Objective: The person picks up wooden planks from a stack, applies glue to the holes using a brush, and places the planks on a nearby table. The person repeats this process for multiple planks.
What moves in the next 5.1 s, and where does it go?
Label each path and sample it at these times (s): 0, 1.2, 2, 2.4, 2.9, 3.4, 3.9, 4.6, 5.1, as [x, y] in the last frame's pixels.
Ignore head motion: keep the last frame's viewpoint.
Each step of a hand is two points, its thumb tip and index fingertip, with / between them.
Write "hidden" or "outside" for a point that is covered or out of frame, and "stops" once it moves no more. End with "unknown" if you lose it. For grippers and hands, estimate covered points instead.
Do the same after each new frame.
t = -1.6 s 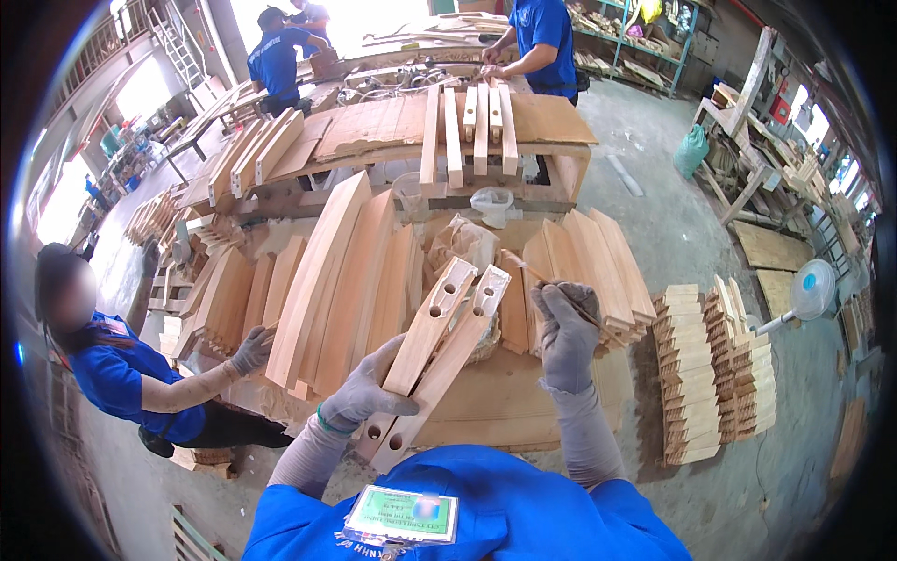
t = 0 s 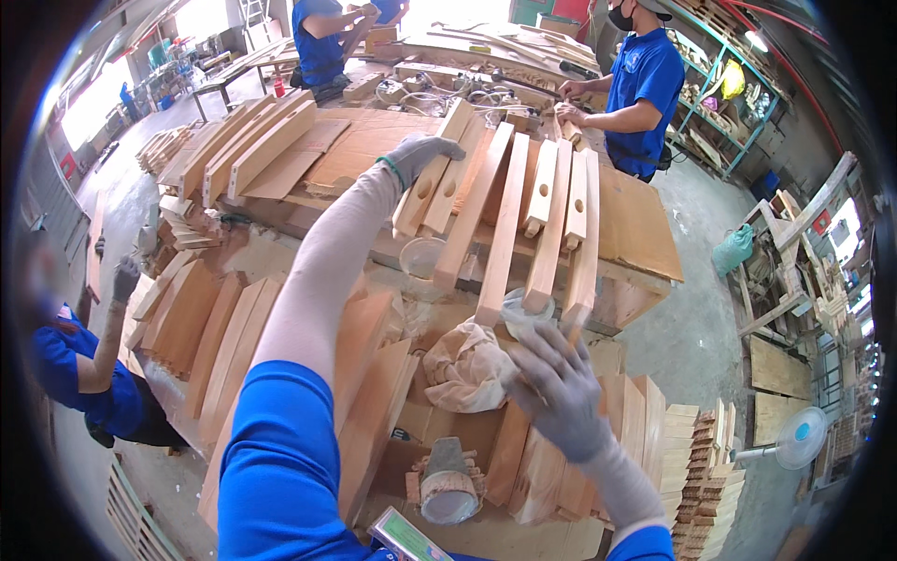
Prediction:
thin wooden glue brush: hidden [540, 295] [526, 307] [558, 444] [545, 558] outside outside outside [469, 547]
pair of short drilled wooden planks: [442, 171] [486, 173] [496, 163] [481, 190] stops
pair of long curved wooden planks: [361, 367] [361, 367] [361, 367] [361, 367] [361, 367] [287, 387] [339, 401] [398, 467] [306, 458]
left hand: [462, 151]/[454, 159] [513, 158]/[494, 159] [533, 222]/[513, 181] [407, 376]/[406, 296] [224, 501]/[187, 438] [273, 499]/[211, 466] outside/[287, 536] [325, 497]/[378, 476] [244, 505]/[282, 469]
right hand: [514, 377]/[520, 351] [516, 296]/[557, 269] [498, 318]/[526, 287] [537, 436]/[555, 412] [530, 546]/[545, 530] [396, 550]/[395, 536] [308, 521]/[322, 475] outside outside/[479, 533]

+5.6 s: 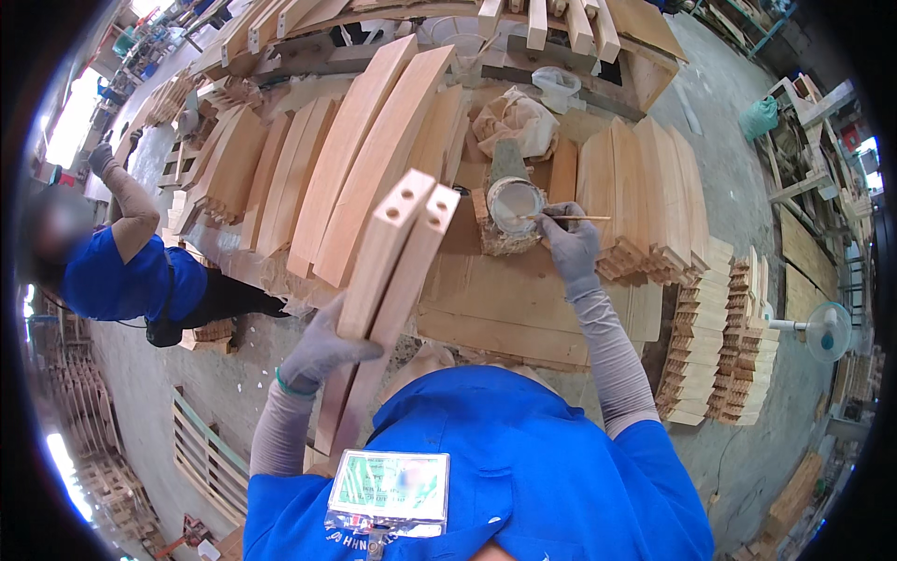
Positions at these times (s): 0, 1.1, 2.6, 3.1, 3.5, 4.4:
thin wooden glue brush: [563, 217] [576, 237] [583, 167] [594, 161] [610, 250] [568, 235]
pair of long curved wooden planks: [381, 302] [420, 299] [421, 299] [426, 295] [427, 279] [427, 278]
left hand: [378, 350]/[373, 292] [408, 351]/[416, 281] [411, 348]/[419, 277] [414, 352]/[419, 279] [409, 349]/[418, 273] [406, 349]/[418, 271]
right hand: [544, 216]/[547, 215] [585, 216]/[577, 228] [538, 184]/[551, 190] [543, 195]/[551, 193] [588, 228]/[599, 236] [550, 234]/[566, 235]

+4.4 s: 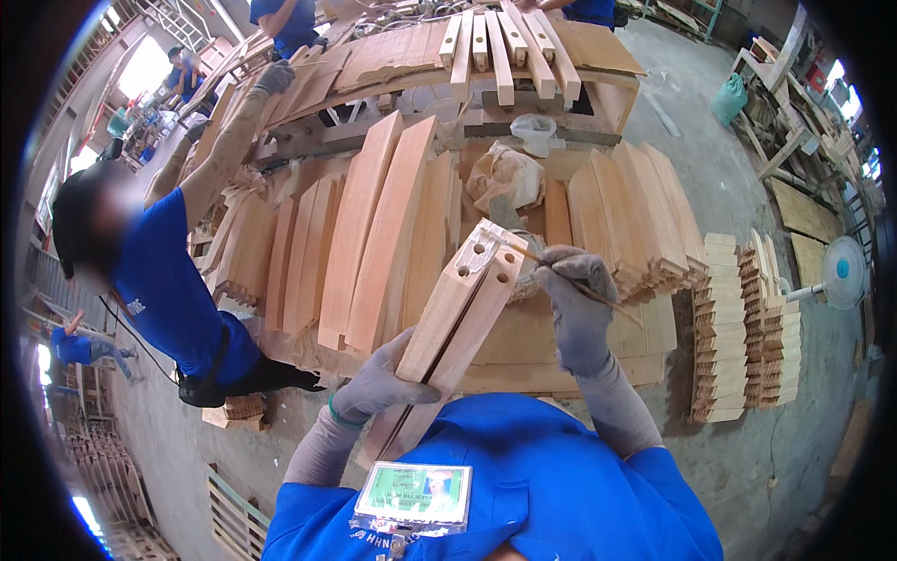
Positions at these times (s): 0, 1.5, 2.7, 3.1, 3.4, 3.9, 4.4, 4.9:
thin wooden glue brush: [563, 272] [577, 245] [573, 260] [564, 299] [573, 234] [570, 191] [586, 230] [570, 271]
pair of long curved wooden planks: [448, 334] [428, 323] [443, 320] [439, 322] [455, 324] [460, 332] [433, 317] [436, 317]
left hand: [439, 397]/[439, 329] [424, 382]/[419, 325] [432, 389]/[431, 329] [431, 387]/[430, 329] [441, 391]/[442, 328] [442, 397]/[437, 334] [428, 386]/[426, 331] [426, 387]/[426, 331]
right hand: [547, 275]/[561, 273] [597, 238]/[593, 243] [572, 262]/[582, 257] [564, 303]/[574, 294] [559, 240]/[565, 241] [543, 221]/[549, 219] [584, 228]/[596, 232] [555, 274]/[572, 275]

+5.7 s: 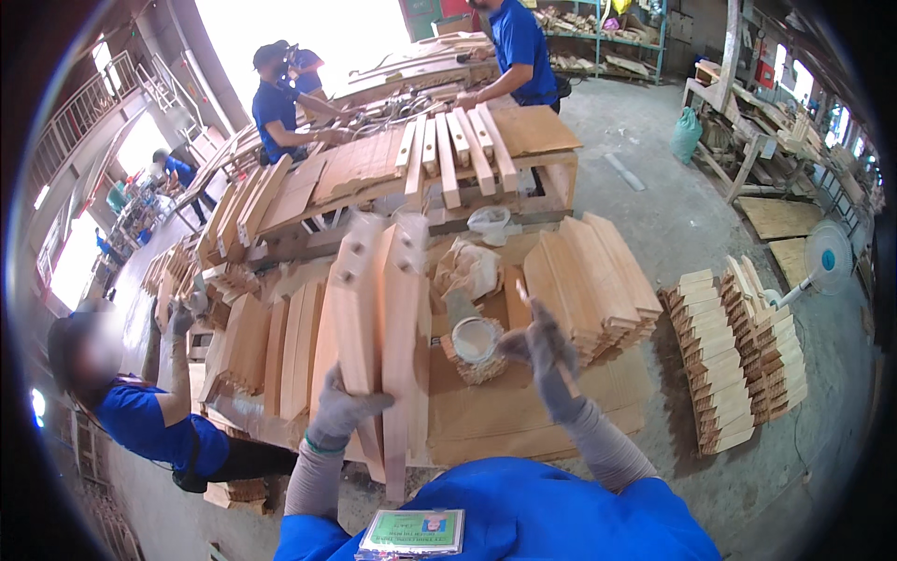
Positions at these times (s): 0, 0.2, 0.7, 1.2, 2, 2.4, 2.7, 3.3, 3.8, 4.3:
thin wooden glue brush: [547, 338] [506, 389] [592, 296] hidden hidden hidden hidden hidden [536, 342] [522, 335]
pair of long curved wooden planks: [381, 344] [380, 265] [560, 196] [551, 154] stops
pair of short drilled wooden planks: [596, 269] [596, 269] [596, 269] [596, 269] [596, 269] [596, 272] [593, 296] [524, 380] [398, 412] [392, 446]
left hand: [390, 400]/[379, 358] [406, 318]/[390, 274] [572, 268]/[559, 242] [554, 173]/[562, 178] [574, 278]/[574, 291] [611, 301]/[603, 312] [594, 317]/[600, 325] [523, 411]/[518, 362] [392, 452]/[392, 395] [386, 483]/[384, 429]
right hand: [523, 340]/[519, 314] [479, 420]/[490, 358] [561, 306]/[567, 272] [564, 177]/[558, 183] [656, 289]/[662, 282] [648, 298]/[643, 295] [653, 307]/[662, 295] [524, 371]/[540, 349] [523, 339]/[524, 338] [507, 337]/[509, 333]

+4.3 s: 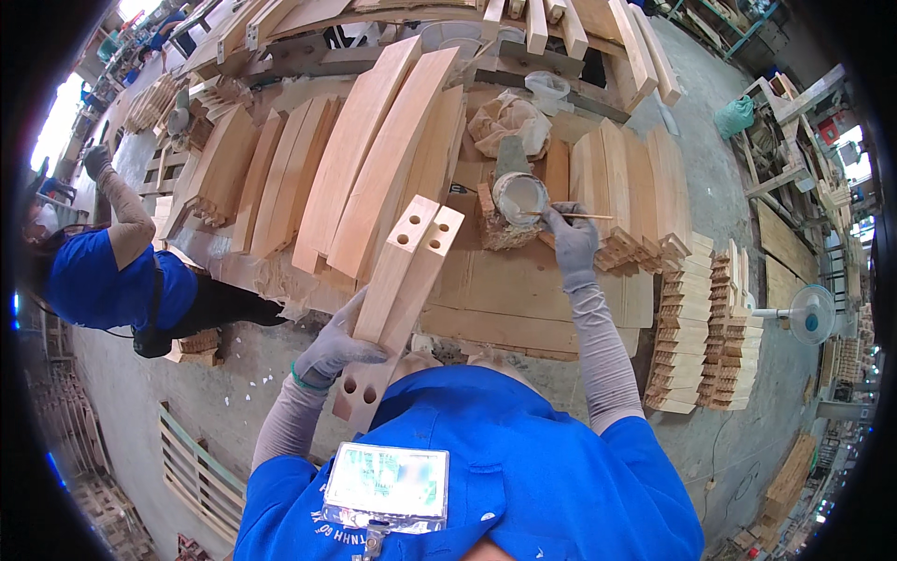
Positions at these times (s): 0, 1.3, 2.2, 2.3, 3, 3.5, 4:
thin wooden glue brush: [568, 215] [572, 221] [578, 210] [587, 178] [614, 146] [589, 224] [574, 187]
pair of short drilled wooden planks: [399, 309] [452, 279] [453, 284] [458, 286] [463, 285] [455, 269] [444, 266]
left hand: [387, 359]/[388, 284] [439, 335]/[446, 253] [445, 338]/[451, 253] [446, 340]/[455, 252] [452, 343]/[459, 257] [436, 339]/[444, 249] [429, 329]/[430, 247]
right hand: [551, 210]/[553, 207] [574, 214]/[574, 214] [563, 208]/[570, 207] [547, 198]/[556, 197] [578, 161]/[589, 166] [574, 220]/[587, 219] [578, 189]/[582, 188]

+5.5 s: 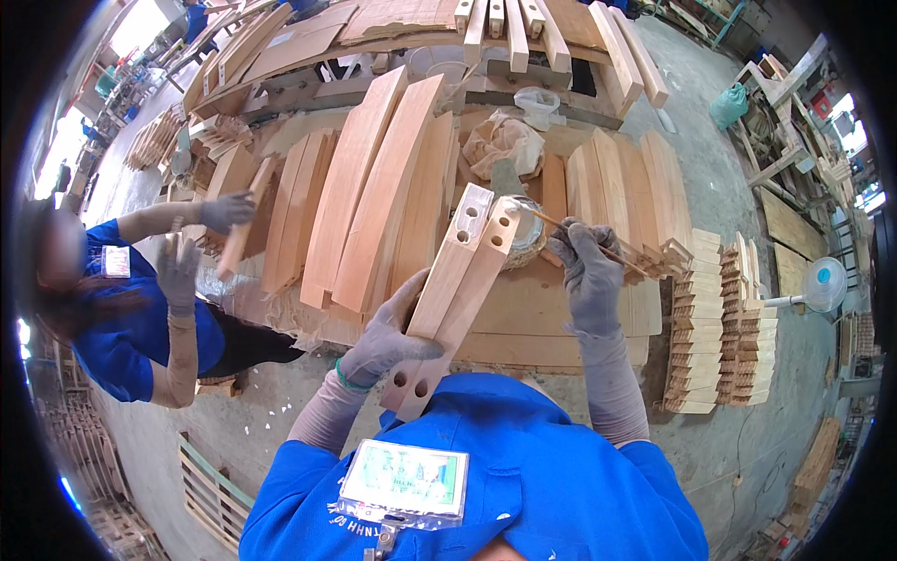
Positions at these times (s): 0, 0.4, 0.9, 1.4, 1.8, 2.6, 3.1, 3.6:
thin wooden glue brush: [582, 240] [570, 250] [573, 221] [579, 174] [589, 166] [604, 234] [607, 238] [586, 279]
pair of short drilled wooden planks: [453, 297] [453, 300] [455, 300] [450, 299] [455, 299] [459, 284] [470, 286] [571, 222]
left hand: [443, 350]/[436, 271] [442, 354]/[434, 272] [443, 350]/[435, 270] [437, 353]/[429, 270] [440, 352]/[435, 269] [442, 350]/[443, 255] [453, 350]/[451, 259] [563, 247]/[565, 226]
right hand: [582, 231]/[585, 235] [570, 252]/[582, 245] [559, 220]/[565, 219] [551, 181]/[555, 187] [559, 182]/[567, 183] [602, 232]/[612, 230] [607, 236]/[612, 235] [548, 288]/[590, 247]

